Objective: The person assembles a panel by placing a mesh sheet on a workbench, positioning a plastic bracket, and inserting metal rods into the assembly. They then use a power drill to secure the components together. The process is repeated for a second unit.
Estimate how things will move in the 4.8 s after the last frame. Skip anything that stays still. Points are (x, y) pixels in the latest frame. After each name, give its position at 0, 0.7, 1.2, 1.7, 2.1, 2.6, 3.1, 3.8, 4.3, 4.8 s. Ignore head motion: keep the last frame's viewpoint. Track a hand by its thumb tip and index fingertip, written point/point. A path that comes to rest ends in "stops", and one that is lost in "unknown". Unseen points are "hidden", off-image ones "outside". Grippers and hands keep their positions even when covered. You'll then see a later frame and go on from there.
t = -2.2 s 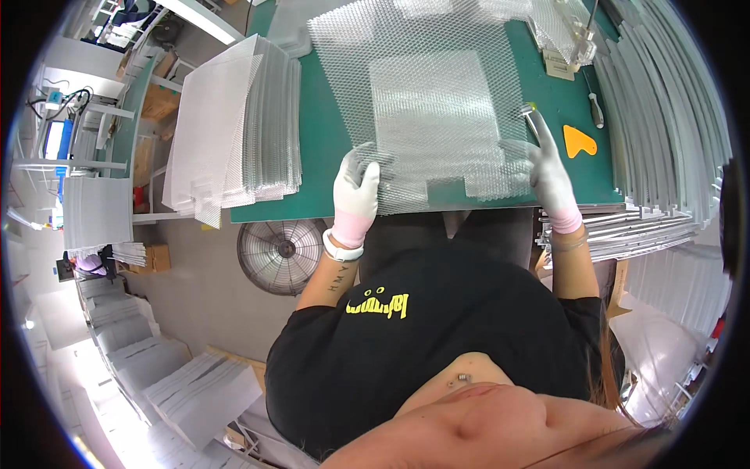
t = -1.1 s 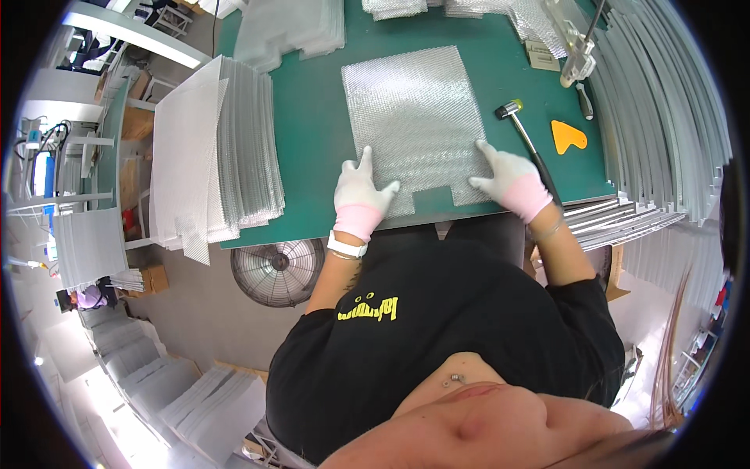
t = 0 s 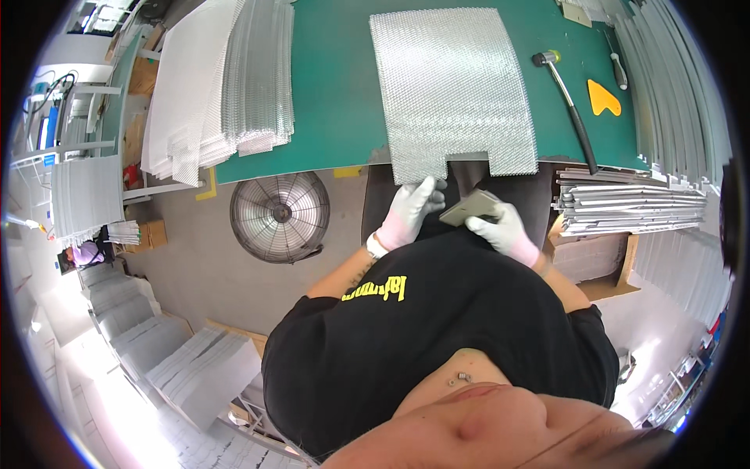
silver mesh sheet panel: (451, 88) (454, 87) (453, 91) (452, 94) (452, 92) (450, 92) (449, 93) (460, 87) (471, 116) (471, 124)
gray-green plastic bracket: (469, 209) (468, 178) (468, 178) (472, 184) (467, 188) (463, 182) (458, 184) (474, 171) (508, 192) (515, 200)
left hand: (431, 179)/(441, 184) (436, 168)/(445, 171) (433, 171)/(443, 171) (430, 169)/(445, 175) (431, 172)/(443, 174) (433, 173)/(442, 177) (449, 180)/(457, 185) (471, 134)/(492, 103) (499, 167)/(516, 138) (497, 185)/(512, 151)
right hand: (470, 217)/(466, 206) (470, 185)/(458, 179) (467, 188)/(457, 182) (467, 190)/(459, 183) (467, 195)/(456, 188) (461, 191)/(452, 186) (490, 166)/(484, 177) (482, 166)/(466, 168) (516, 183)/(505, 175) (513, 185)/(505, 183)

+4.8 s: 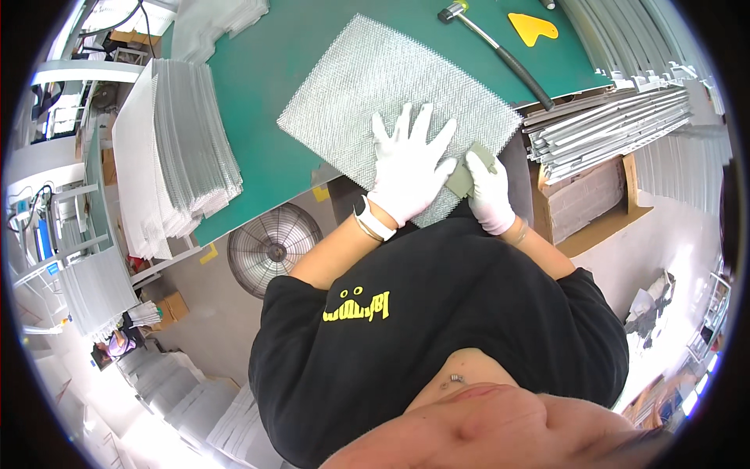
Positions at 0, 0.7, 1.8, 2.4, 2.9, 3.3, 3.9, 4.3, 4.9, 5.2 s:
silver mesh sheet panel: (396, 111) (397, 105) (369, 56) (369, 56) (369, 56) (369, 56) (369, 56) (369, 56) (369, 56) (377, 60)
gray-green plastic bracket: (469, 171) (459, 172) (386, 118) (386, 118) (386, 118) (386, 118) (386, 118) (386, 118) (386, 118) (388, 126)
aluminum frame strip: hidden hidden hidden (603, 114) (652, 136) (641, 137) (491, 117) (459, 244) (488, 160) (490, 112)
left hand: (450, 161)/(454, 120) (445, 160)/(450, 121) (453, 195)/(458, 183) (428, 189)/(433, 181) (500, 175)/(507, 166) (541, 162)/(546, 152) (432, 128)/(438, 80) (189, 262)/(232, 232) (425, 194)/(410, 165) (430, 116)/(453, 123)
right hand: (471, 154)/(463, 154) (467, 150)/(458, 153) (512, 152)/(508, 147) (545, 127)/(538, 120) (695, 147)/(699, 138) (672, 138)/(679, 135) (510, 199)/(480, 194) (699, 148)/(687, 124) (455, 57)/(442, 61) (484, 126)/(484, 92)

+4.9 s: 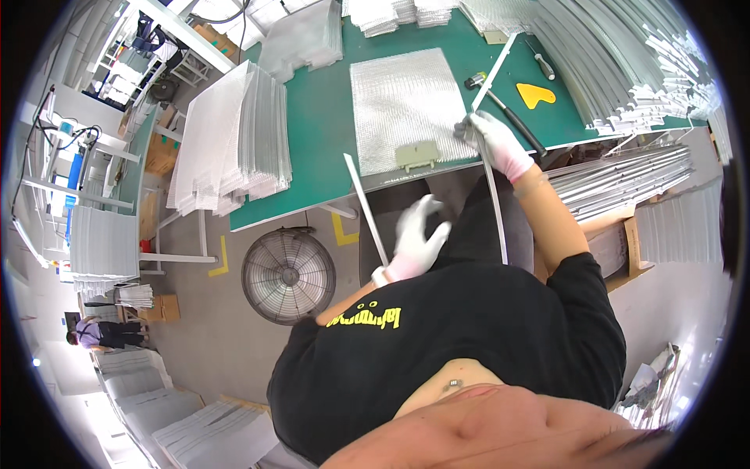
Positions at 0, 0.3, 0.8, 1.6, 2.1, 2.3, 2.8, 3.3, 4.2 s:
silver mesh sheet panel: (410, 108) (417, 111) (417, 116) (405, 90) (410, 88) (402, 97) (404, 101) (401, 89) outside
gray-green plastic bracket: (417, 155) (418, 160) (414, 164) (409, 127) (412, 130) (411, 136) (415, 136) (421, 144) (361, 45)
aluminum frame strip: (493, 199) (496, 159) (488, 161) (483, 150) (482, 152) (489, 171) (493, 176) (508, 181) (464, 110)
left hand: (440, 220)/(430, 196) (451, 160)/(468, 169) (464, 159)/(479, 160) (459, 112)/(470, 109) (463, 117)/(476, 115) (460, 123)/(470, 121) (353, 146)/(363, 130) (357, 171)/(318, 137) (290, 79)/(284, 73)
right hand: (473, 115)/(464, 118) (491, 168)/(493, 143) (488, 167)/(490, 138) (480, 154)/(481, 131) (480, 152)/(478, 131) (464, 117)/(464, 117) (465, 124)/(475, 125) (486, 130)/(482, 125) (444, 29)/(449, 16)

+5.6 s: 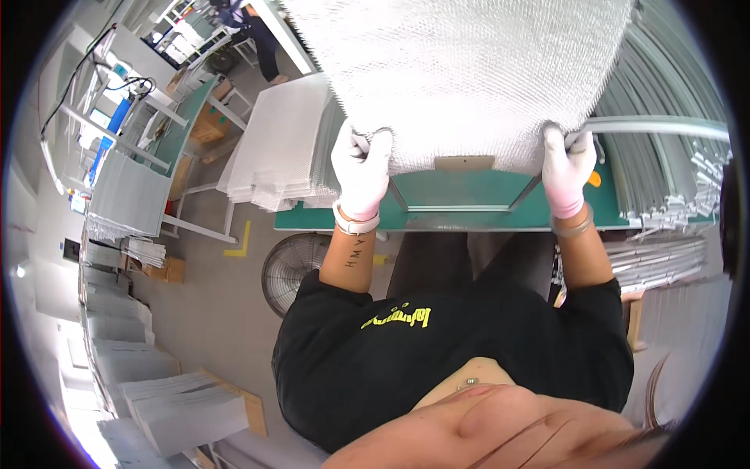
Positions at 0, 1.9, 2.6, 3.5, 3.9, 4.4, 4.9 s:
silver mesh sheet panel: (463, 76) (463, 145) (480, 276) (458, 145) (467, 183) (484, 276) (483, 272)
gray-green plastic bracket: (464, 163) hidden (464, 204) (454, 190) (456, 197) (458, 204) (459, 202)
aluminum frame strip: (525, 193) (555, 147) (543, 228) (540, 127) (531, 144) (544, 220) (542, 219)
left hand: (385, 132)/(378, 117) (396, 169)/(390, 149) (449, 246)/(461, 222) (390, 137)/(383, 122) (406, 209)/(408, 205) (423, 247)/(439, 221) (399, 231)/(413, 216)
right hand: (547, 124)/(556, 132) (533, 155)/(534, 135) (578, 291)/(573, 273) (478, 201)/(533, 167) (562, 153)/(560, 151) (564, 270)/(574, 260) (572, 264)/(574, 261)

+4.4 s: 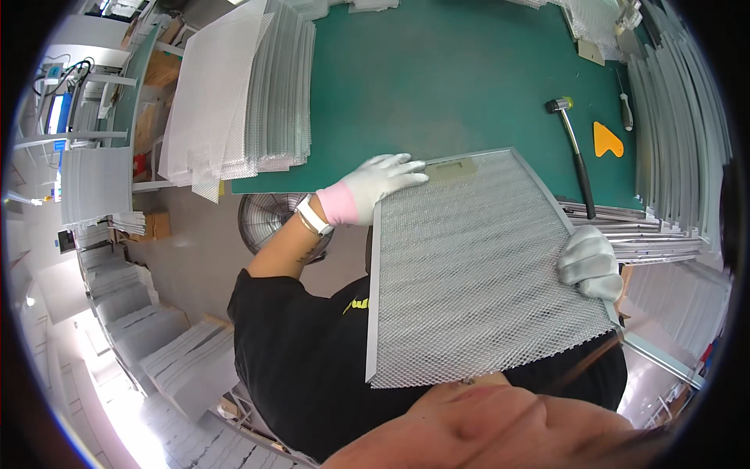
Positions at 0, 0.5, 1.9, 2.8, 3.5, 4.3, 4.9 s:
silver mesh sheet panel: (475, 270) (474, 267) (473, 136) (445, 166) (444, 131) (457, 89) (438, 52)
gray-green plastic bracket: (450, 170) (452, 170) hidden hidden hidden (447, 180) (364, 43)
aluminum frame strip: (558, 213) (557, 214) (629, 132) (402, 105) (408, 47) outside (448, 21)
black-handled mallet: (575, 152) (575, 152) (575, 152) (575, 152) (575, 152) (575, 152) (681, 180)
left hand: (405, 209)/(425, 177) (375, 188)/(392, 168) (341, 152)/(333, 131) (371, 122)/(255, 98) (322, 74)/(285, 50) (310, 40)/(284, 10) (584, 117)/(614, 77)
right hand: (567, 294)/(582, 289) (578, 296)/(581, 287) (589, 112)/(651, 80) (553, 133)/(476, 90) (551, 87)/(476, 40) (613, 109)/(628, 80) (671, 218)/(687, 174)

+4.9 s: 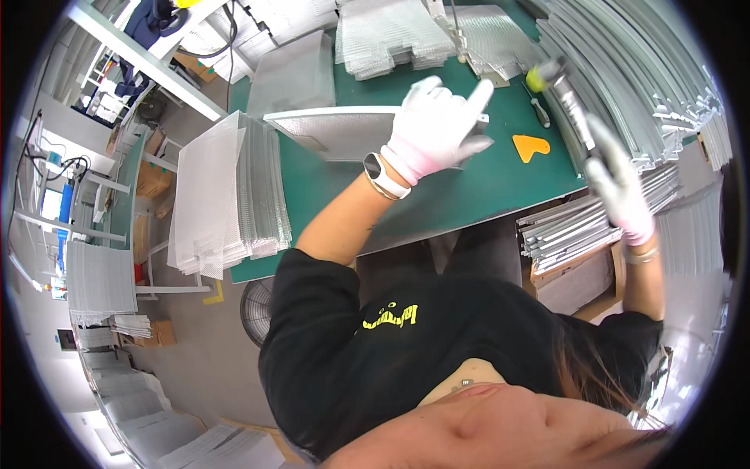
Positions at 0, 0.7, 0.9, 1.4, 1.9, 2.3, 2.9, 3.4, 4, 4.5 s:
silver mesh sheet panel: (357, 135) (368, 126) (363, 131) (365, 123) (368, 121) (351, 130) (372, 180) (385, 211) (419, 223) (489, 275)
gray-green plastic bracket: (307, 143) (312, 136) (306, 142) (311, 132) (315, 126) (320, 119) (329, 148) (335, 166) (396, 178) hidden
aluminum frame strip: (357, 110) (364, 99) (358, 107) (360, 92) (358, 89) (318, 128) (286, 94) (425, 170) (474, 212) (493, 260)
black-handled mallet: (580, 127) (507, 156) (511, 166) stops
power drill with screw feeder: (451, 21) (451, 21) (451, 21) (454, 27) (442, 15) (422, 24) (427, 64) (451, 63) (455, 53) (456, 137)
left hand: (480, 134)/(485, 91) (492, 110)/(480, 83) (484, 109)/(474, 99) (484, 100)/(475, 95) (484, 106)/(477, 102) (488, 114)/(485, 106) (476, 111)/(467, 103) (404, 295)/(402, 289) (382, 184)/(375, 177) (461, 261)/(466, 238)
right hand: (591, 162)/(587, 119) (518, 179)/(511, 151) (508, 10)/outside outside outside outside outside outside outside (564, 8)/outside

